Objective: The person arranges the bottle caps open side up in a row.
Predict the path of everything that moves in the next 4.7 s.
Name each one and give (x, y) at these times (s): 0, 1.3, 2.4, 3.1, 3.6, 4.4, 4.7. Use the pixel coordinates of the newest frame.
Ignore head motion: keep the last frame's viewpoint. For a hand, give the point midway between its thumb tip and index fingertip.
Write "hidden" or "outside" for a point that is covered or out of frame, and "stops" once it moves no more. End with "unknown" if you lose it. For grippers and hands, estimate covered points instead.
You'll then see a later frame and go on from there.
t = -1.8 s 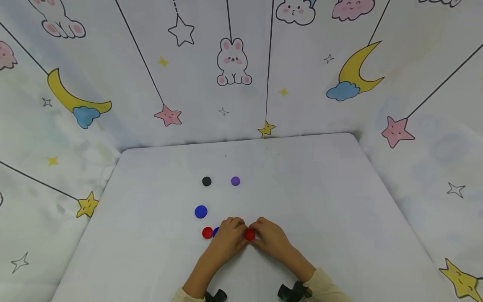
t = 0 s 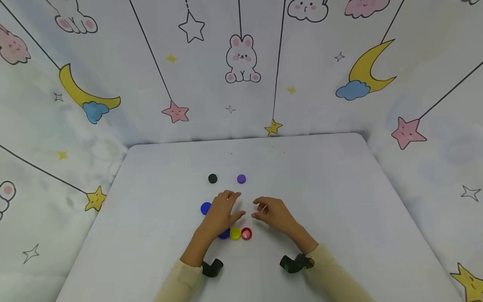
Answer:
purple bottle cap: (241, 179) (242, 181) (254, 168) (260, 171) (263, 174) (271, 189) (280, 190)
left hand: (244, 205) (244, 184) (256, 172) (261, 173) (263, 175) (270, 184) (278, 189)
right hand: (253, 211) (246, 183) (257, 171) (264, 173) (266, 176) (270, 190) (281, 194)

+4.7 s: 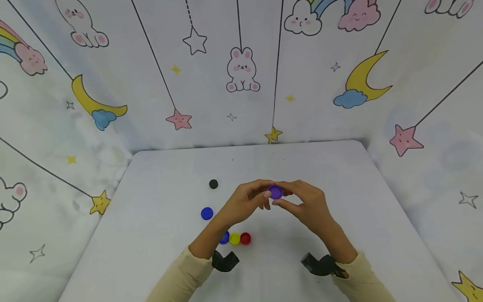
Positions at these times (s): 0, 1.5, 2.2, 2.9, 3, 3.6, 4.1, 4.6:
purple bottle cap: (275, 192) (268, 238) (263, 240) (260, 240) (260, 240) (257, 241) stops
left hand: (275, 192) (268, 239) (264, 241) (257, 242) (257, 242) (257, 242) (251, 234) (227, 200)
right hand: (277, 196) (269, 241) (265, 243) (262, 242) (262, 242) (258, 242) (260, 235) (251, 215)

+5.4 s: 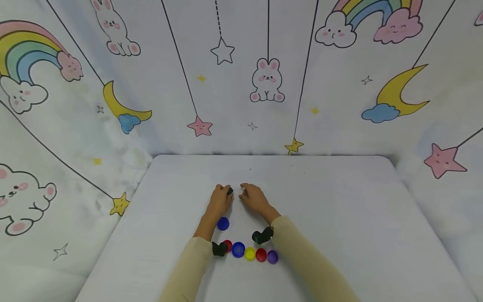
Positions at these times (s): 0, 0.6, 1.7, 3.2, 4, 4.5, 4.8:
black bottle cap: (229, 191) (230, 193) (273, 199) (289, 221) (296, 242) (301, 255) (300, 258)
left hand: (233, 192) (230, 196) (275, 202) (288, 218) (298, 246) (301, 258) (301, 261)
right hand: (242, 191) (232, 195) (275, 201) (292, 225) (299, 245) (303, 259) (304, 262)

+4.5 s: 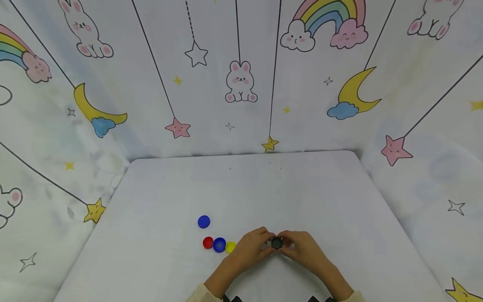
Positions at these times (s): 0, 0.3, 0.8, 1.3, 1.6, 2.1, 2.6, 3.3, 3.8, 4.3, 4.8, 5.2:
black bottle cap: (277, 243) (277, 246) (277, 248) (271, 249) (269, 249) (265, 249) stops
left hand: (278, 246) (278, 249) (277, 250) (271, 251) (269, 252) (266, 252) (263, 253) (261, 250) (257, 240) (213, 222) (198, 223) (203, 221)
right hand: (279, 247) (280, 250) (279, 251) (274, 252) (271, 252) (267, 252) (264, 252) (265, 250) (267, 243) (259, 222) (231, 219) (211, 220)

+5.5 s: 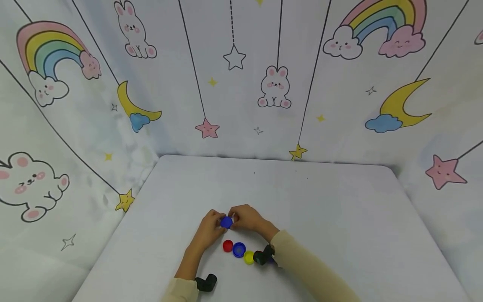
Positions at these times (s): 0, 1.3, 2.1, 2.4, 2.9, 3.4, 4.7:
blue bottle cap: (226, 222) (290, 201) (286, 210) (291, 216) (314, 234) (317, 252) (311, 264)
left hand: (227, 224) (290, 203) (284, 205) (290, 211) (310, 234) (315, 255) (310, 264)
right hand: (232, 223) (292, 202) (284, 212) (291, 218) (314, 238) (318, 257) (312, 266)

